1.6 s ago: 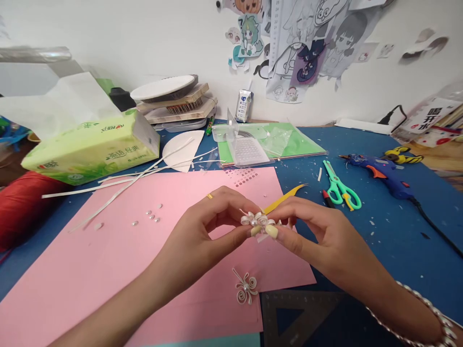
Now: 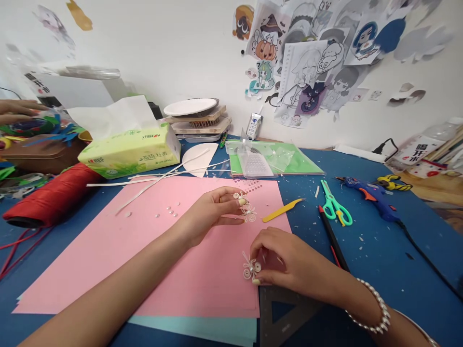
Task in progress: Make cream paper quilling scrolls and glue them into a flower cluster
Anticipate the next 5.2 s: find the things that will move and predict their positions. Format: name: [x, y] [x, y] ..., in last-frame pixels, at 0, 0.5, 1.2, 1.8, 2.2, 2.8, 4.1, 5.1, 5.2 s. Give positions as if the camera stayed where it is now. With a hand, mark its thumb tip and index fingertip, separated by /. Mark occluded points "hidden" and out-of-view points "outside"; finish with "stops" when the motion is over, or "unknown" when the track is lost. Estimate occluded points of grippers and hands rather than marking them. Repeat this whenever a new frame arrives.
cream quilled scroll cluster with pearls: [245, 207] [250, 217] [255, 221] [261, 227] [262, 226] [259, 223] [262, 206] stops
single cream quilled butterfly scroll: [252, 268] [268, 236] [282, 223] [277, 227] [275, 225] [272, 222] [270, 204] [269, 209] [269, 210]
left hand: [247, 200]/[245, 195] [251, 214]/[250, 205] [253, 216]/[254, 209] [259, 221]/[259, 217] [260, 220]/[259, 214] [258, 217]/[257, 211] [258, 207]/[256, 201] stops
right hand: [255, 279]/[253, 266] [274, 236]/[261, 220] [284, 215]/[280, 212] [277, 218]/[271, 216] [277, 216]/[270, 214] [279, 212]/[267, 209] [281, 201]/[275, 194] [273, 210]/[273, 195] [273, 210]/[272, 195]

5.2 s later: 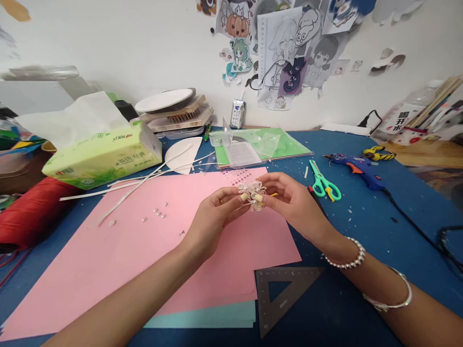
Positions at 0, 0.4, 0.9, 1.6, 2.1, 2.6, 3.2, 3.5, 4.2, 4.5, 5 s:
cream quilled scroll cluster with pearls: [249, 195] [249, 203] [250, 206] [246, 198] [264, 222] [254, 221] [253, 211] [252, 212] [248, 207] [248, 206] [248, 200]
single cream quilled butterfly scroll: [257, 198] [256, 200] [255, 199] [251, 188] [271, 217] [267, 215] [258, 199] [273, 183] [256, 209] [257, 210] [265, 196]
left hand: [246, 196]/[244, 193] [251, 201]/[249, 200] [256, 207]/[252, 198] [247, 198]/[243, 183] [257, 242]/[245, 236] [252, 220]/[245, 202] [257, 212]/[250, 197] [255, 210]/[251, 203] [244, 196]/[250, 194] [250, 204]/[250, 195] [243, 198]/[245, 197]
right hand: [260, 197]/[258, 182] [258, 203]/[255, 191] [261, 199]/[253, 194] [286, 174]/[272, 179] [284, 176]/[271, 187] [300, 172]/[282, 190] [268, 198]/[265, 200] [282, 183]/[280, 187] [261, 207]/[263, 206] [258, 207]/[260, 205] [272, 192]/[271, 191]

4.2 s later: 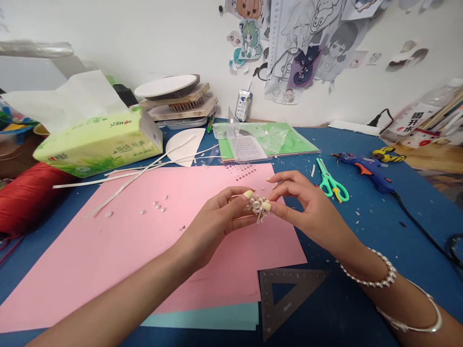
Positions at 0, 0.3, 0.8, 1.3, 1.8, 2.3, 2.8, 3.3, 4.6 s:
cream quilled scroll cluster with pearls: [255, 205] [255, 204] [254, 198] [247, 187] [247, 186] [249, 185] [255, 188] stops
single cream quilled butterfly scroll: [263, 207] [263, 209] [274, 194] [281, 184] [273, 189] [264, 207] stops
left hand: [251, 193]/[256, 192] [257, 202]/[256, 193] [250, 195]/[251, 194] [244, 189]/[243, 180] [245, 190]/[245, 177] [250, 194]/[248, 180] [251, 196]/[251, 183] [252, 197]/[251, 184] [251, 198]/[252, 191]
right hand: [268, 205]/[270, 205] [265, 205]/[267, 203] [282, 190]/[281, 190] [289, 178]/[289, 179] [280, 187]/[279, 185] [270, 200]/[270, 188] [273, 200]/[272, 188] [273, 200]/[272, 187] [270, 204]/[274, 191]

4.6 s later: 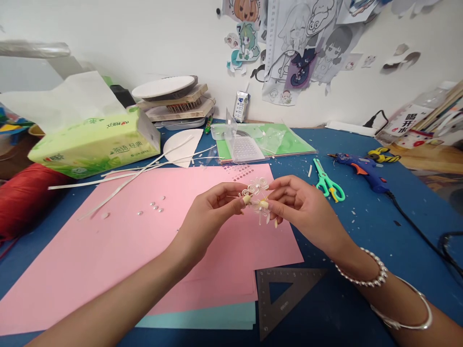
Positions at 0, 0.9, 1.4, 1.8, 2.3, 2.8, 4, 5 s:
cream quilled scroll cluster with pearls: [252, 192] [243, 187] [243, 188] stops
single cream quilled butterfly scroll: [263, 208] [270, 188] [266, 190] [266, 192] stops
left hand: [249, 198]/[249, 191] [246, 193]/[243, 187] [249, 196]/[245, 185] [247, 195]/[245, 186] [248, 196]/[243, 178] [246, 197]/[242, 180] [247, 198]/[244, 183] [242, 188]/[241, 179]
right hand: [267, 204]/[270, 191] [278, 188]/[276, 182] [273, 193]/[274, 188] [271, 195]/[272, 189] [271, 194]/[270, 190] [271, 196]/[269, 189] [270, 197]/[268, 191] [274, 195]/[269, 188]

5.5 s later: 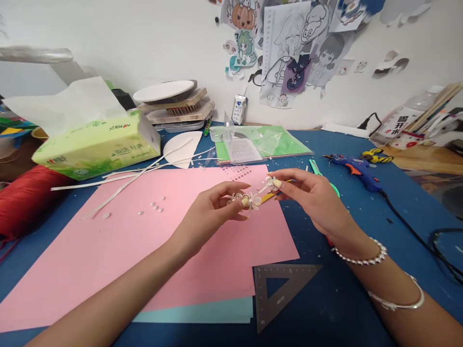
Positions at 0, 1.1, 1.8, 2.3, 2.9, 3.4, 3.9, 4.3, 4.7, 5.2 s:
cream quilled scroll cluster with pearls: [245, 200] [253, 212] [254, 215] [250, 211] [246, 203] [253, 210] [252, 211] [251, 213] stops
single cream quilled butterfly scroll: [271, 183] [259, 199] [258, 201] [255, 197] [249, 191] [255, 197] [254, 197] [255, 198] stops
left hand: [249, 199]/[251, 187] [256, 211]/[253, 196] [259, 212]/[255, 194] [255, 209]/[248, 191] [252, 201]/[243, 187] [258, 211]/[250, 194] [258, 211]/[252, 195] [255, 212]/[251, 195] [258, 215]/[254, 199] [258, 215]/[253, 199]
right hand: [279, 182]/[270, 176] [267, 196]/[258, 193] [267, 201]/[258, 195] [268, 195]/[260, 192] [261, 201]/[259, 203] [265, 199]/[261, 202] [264, 199]/[260, 202] [268, 194]/[262, 194] [264, 202]/[261, 203] [264, 200]/[261, 201]

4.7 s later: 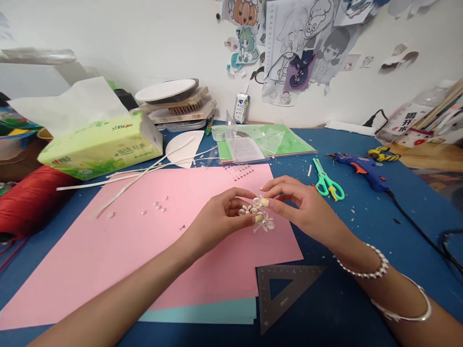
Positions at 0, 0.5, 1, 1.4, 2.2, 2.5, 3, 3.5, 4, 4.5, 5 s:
cream quilled scroll cluster with pearls: [257, 216] [257, 215] [251, 206] [254, 219] [254, 217] [254, 217] [256, 220] [255, 219] [257, 220] [251, 211] [253, 211]
single cream quilled butterfly scroll: [259, 203] [260, 200] [255, 194] [259, 206] [259, 204] [259, 203] [260, 204] [260, 204] [261, 201] [266, 195] [267, 190]
left hand: [260, 216]/[257, 199] [260, 216]/[255, 199] [255, 204]/[248, 192] [259, 220]/[254, 199] [259, 218]/[255, 201] [259, 218]/[255, 201] [262, 221]/[256, 205] [262, 220]/[256, 204] [262, 217]/[257, 198] [255, 214]/[249, 192] [255, 213]/[251, 195]
right hand: [267, 202]/[264, 203] [267, 200]/[264, 201] [268, 200]/[262, 202] [265, 207]/[264, 208] [266, 204]/[264, 204] [267, 203]/[264, 203] [268, 203]/[265, 205] [268, 202]/[263, 203] [266, 205]/[264, 205] [271, 197]/[268, 198] [272, 194]/[268, 194]

